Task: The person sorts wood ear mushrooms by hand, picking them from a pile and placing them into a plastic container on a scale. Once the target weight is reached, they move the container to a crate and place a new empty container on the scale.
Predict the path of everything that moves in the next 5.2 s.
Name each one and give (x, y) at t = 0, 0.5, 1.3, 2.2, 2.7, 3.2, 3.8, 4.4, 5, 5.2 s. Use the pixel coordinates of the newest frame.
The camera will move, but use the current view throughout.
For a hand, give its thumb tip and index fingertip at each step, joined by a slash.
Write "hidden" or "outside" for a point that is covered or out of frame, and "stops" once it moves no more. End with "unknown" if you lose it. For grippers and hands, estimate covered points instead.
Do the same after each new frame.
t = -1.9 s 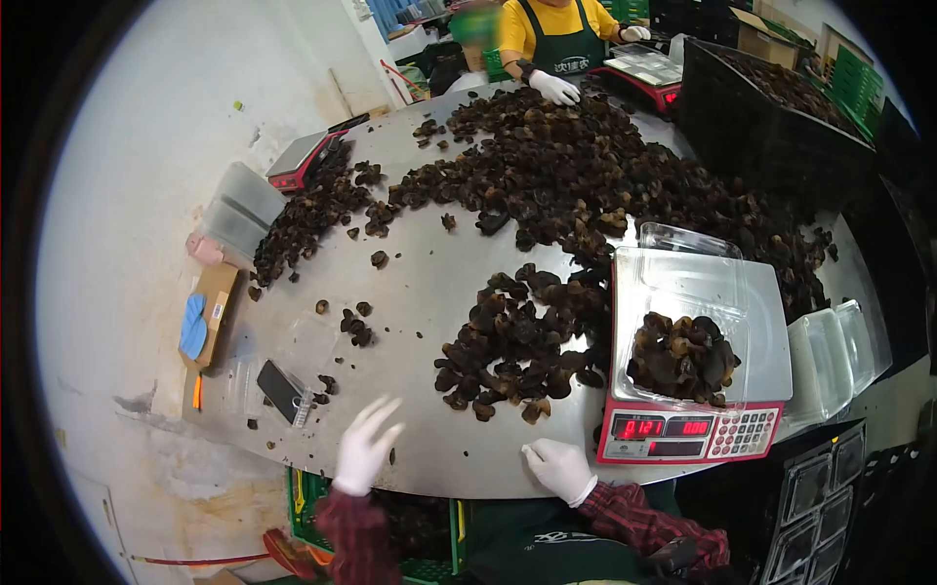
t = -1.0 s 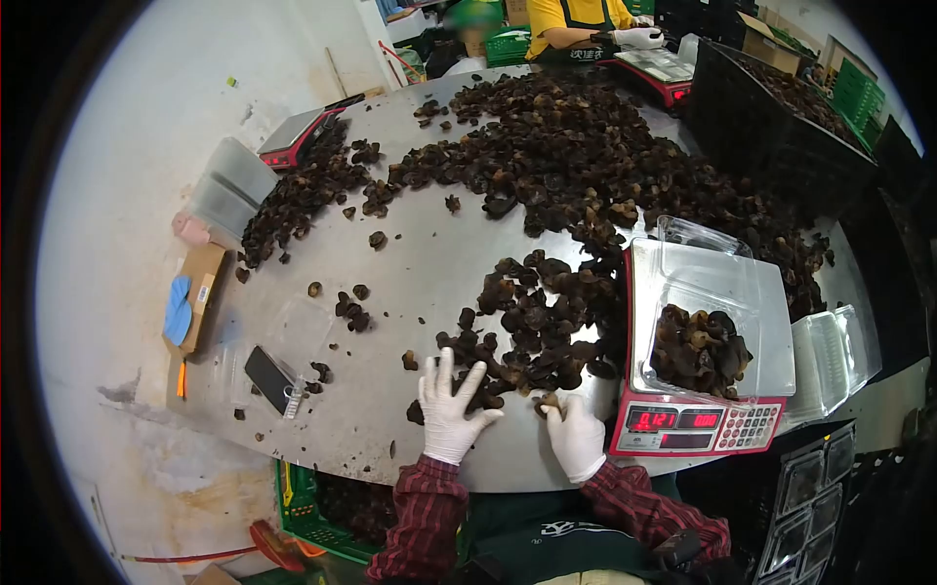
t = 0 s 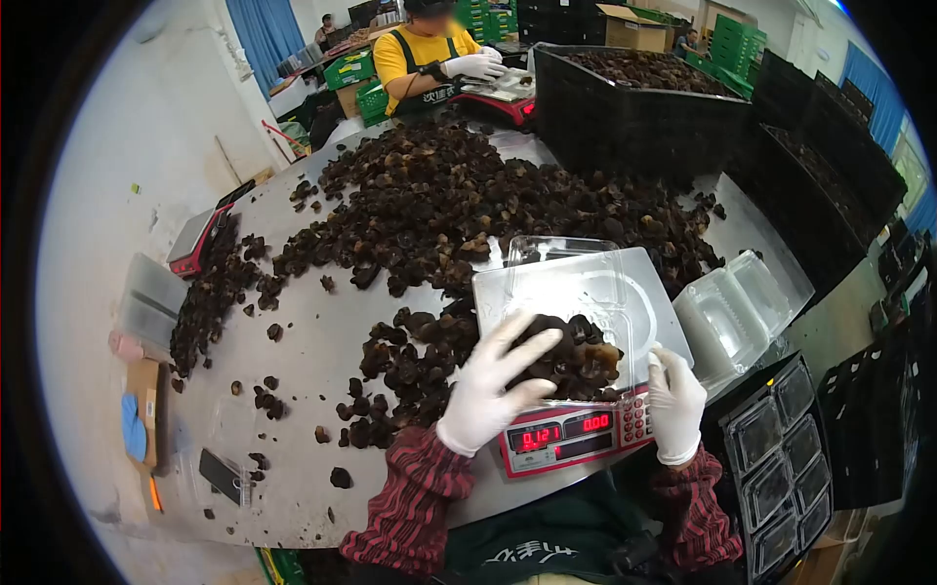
clear plastic clamshell container: (565, 322) (565, 322) (565, 322) (565, 322) (565, 322) (552, 324) (553, 356) (555, 375) (830, 520) (818, 562)
small handful of dark mushrooms: (539, 344) (542, 345) (542, 345) (542, 345) (542, 345) (542, 345) (547, 344) (546, 366) hidden hidden
left hand: (546, 386)/(548, 335) (359, 462)/(342, 438) (386, 402)/(385, 385) (469, 305)/(470, 289) (438, 359)/(438, 350) (506, 285)/(500, 274) (497, 396)/(487, 357) (505, 429)/(480, 386) (637, 549)/(660, 536) (635, 554)/(657, 543)
right hand: (652, 360)/(657, 350) (649, 371)/(650, 363) (656, 360)/(648, 366) (645, 374)/(635, 387) (653, 372)/(641, 384) (647, 374)/(637, 387) (629, 374)/(619, 400) (626, 397)/(622, 411) (818, 560)/(814, 560) (803, 577)/(795, 577)

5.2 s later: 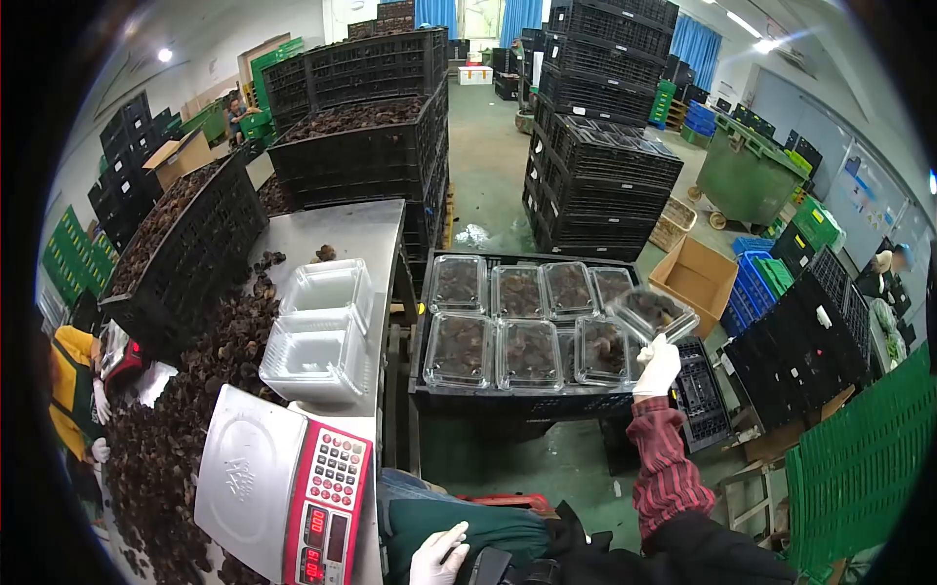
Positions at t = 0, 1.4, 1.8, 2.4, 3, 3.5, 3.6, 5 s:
clear plastic clamshell container: (653, 314) (627, 351) (627, 351) hidden hidden hidden hidden hidden
empty black plastic crate: (794, 355) (794, 355) (785, 345) (769, 326) (514, 268) (514, 288) (540, 284) (465, 257)
left hand: (464, 547)/(463, 525) (535, 507)/(531, 490) unknown
right hand: (661, 336)/(653, 347) (681, 416)/(689, 413) unknown

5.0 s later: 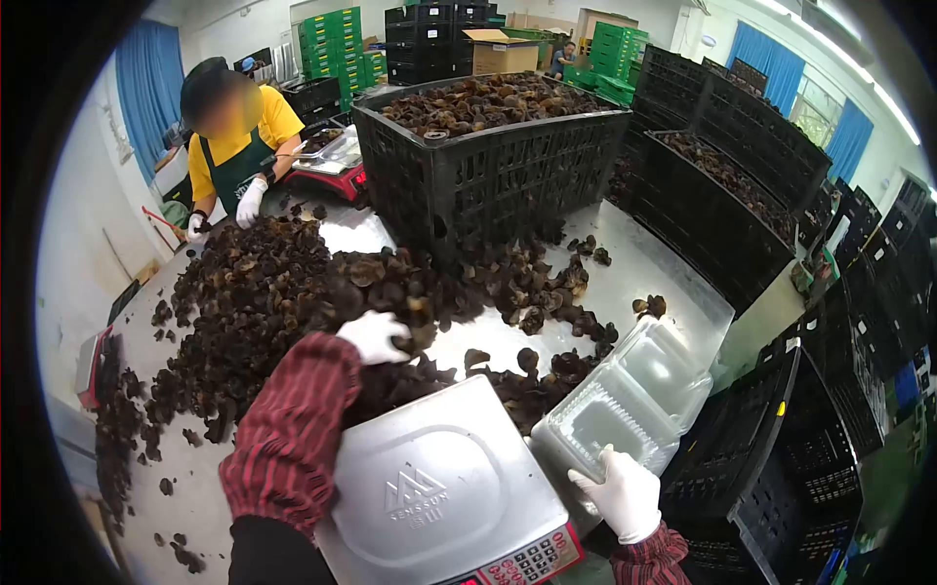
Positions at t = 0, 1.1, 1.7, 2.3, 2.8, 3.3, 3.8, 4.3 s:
clear plastic clamshell container: (630, 405) (640, 410) (632, 419) (634, 413) (636, 420) (641, 432) stops
left hand: (411, 361)/(410, 339) (515, 300)/(523, 295) (262, 399)/(269, 389) outside outside (542, 416)/(561, 407) (397, 363)/(392, 355) (567, 377)/(600, 359)
right hand: (574, 475)/(604, 458) (580, 487)/(609, 460) (575, 489)/(608, 461) (578, 480)/(606, 475) (587, 503)/(613, 489) (593, 515)/(623, 487) (598, 515)/(625, 479) (599, 514)/(624, 477)

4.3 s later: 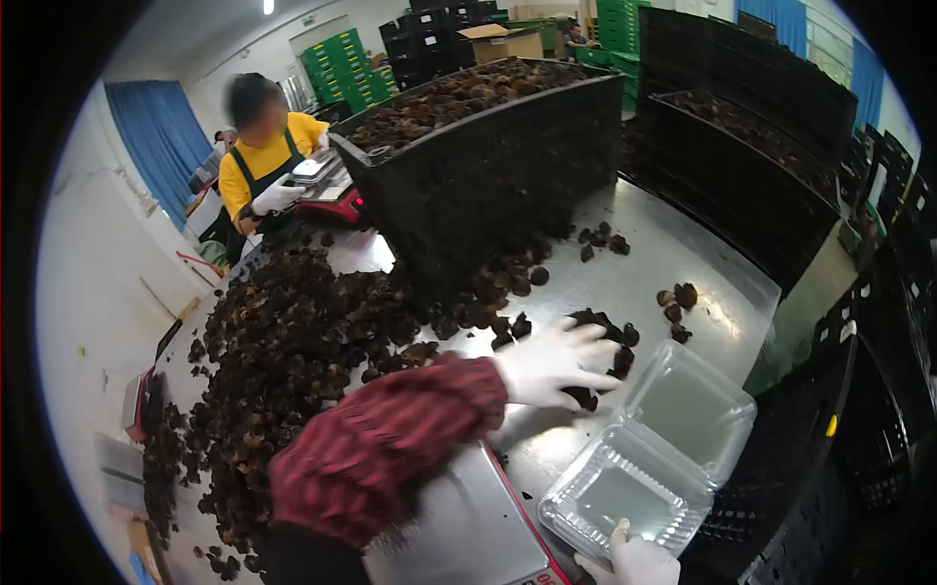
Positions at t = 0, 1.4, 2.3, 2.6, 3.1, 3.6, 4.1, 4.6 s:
clear plastic clamshell container: (654, 458) (633, 455) (639, 479) (639, 488) (638, 499) (638, 483) (606, 527) (350, 576)
left hand: (564, 400)/(602, 376) (407, 312)/(413, 282) (366, 429)/(379, 416) (284, 485)/(287, 470) outside/(294, 581) outside (274, 581)/(273, 569) outside
right hand: (587, 562)/(620, 523) (586, 558)/(609, 524) (583, 558)/(614, 551) (584, 554)/(618, 552) (586, 547)/(619, 541) (621, 525)/(638, 521) (618, 546)/(641, 554) outside

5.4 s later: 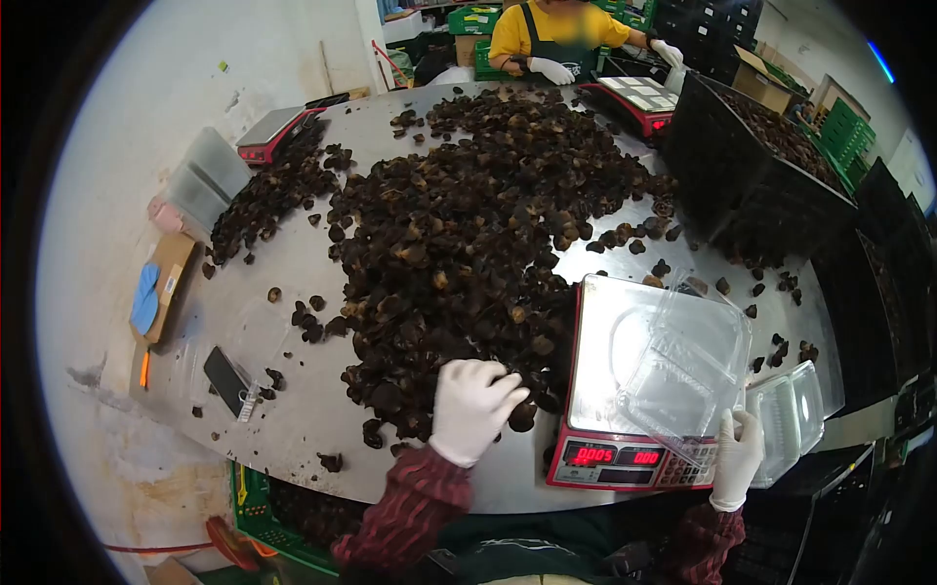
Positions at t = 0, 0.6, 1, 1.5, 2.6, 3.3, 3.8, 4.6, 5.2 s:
clear plastic clamshell container: (685, 373) (685, 367) (680, 361) (681, 358) (675, 358) (660, 352) (656, 350) (657, 346) (636, 343)
large handful of dark mushrooms: hidden hidden hidden hidden hidden hidden (478, 385) (483, 393) (562, 342)
left hand: (519, 394)/(512, 379) (516, 384)/(513, 371) (282, 472)/(274, 460) (359, 430)/(353, 414) (275, 464)/(268, 448) (529, 439)/(540, 398) (374, 366)/(373, 355) (509, 416)/(515, 375) (567, 378)/(577, 361)
right hand: (725, 416)/(736, 411) (722, 416)/(730, 413) (722, 410)/(731, 400) (720, 409)/(729, 399) (715, 409)/(725, 401) (699, 409)/(704, 399) (699, 406)/(707, 394) (700, 412)/(707, 405) (685, 414)/(684, 405)

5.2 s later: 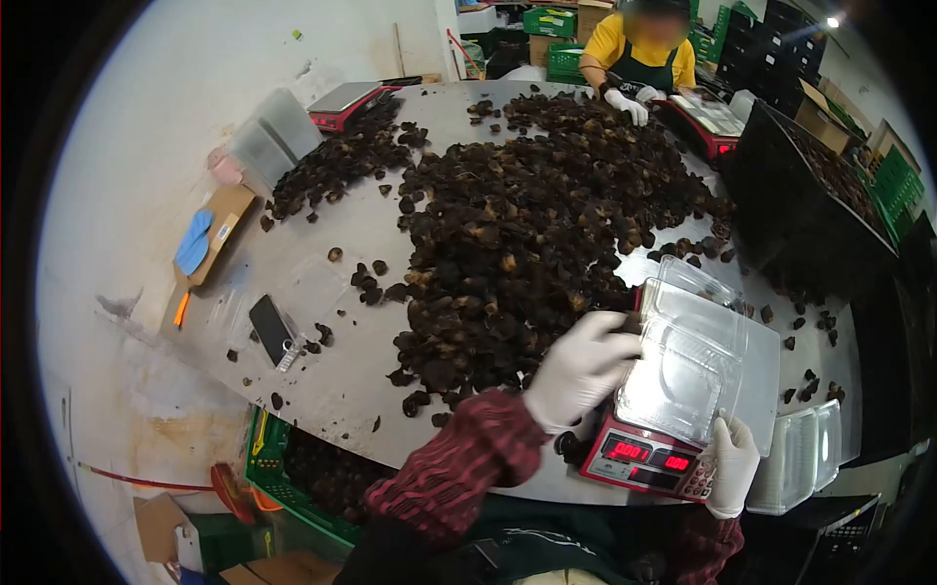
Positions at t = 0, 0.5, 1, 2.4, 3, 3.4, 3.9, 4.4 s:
large handful of dark mushrooms: (622, 333) (673, 387) stops
small handful of dark mushrooms: hidden hidden hidden hidden (488, 423) (480, 411) (589, 377) (682, 371)
left hand: (626, 365)/(639, 348) (560, 369)/(567, 322) (429, 339)/(428, 333) (551, 404)/(552, 395) (311, 422)/(309, 400) (506, 439)/(509, 406) (600, 386)/(609, 369) (660, 380)/(673, 349)
right hand: (721, 422)/(720, 415) (718, 440)/(720, 439) (555, 451)/(562, 443) (753, 435)/(756, 419) (575, 467)/(572, 445) (563, 408)/(568, 406) (632, 421)/(646, 393) (769, 425)/(772, 419)

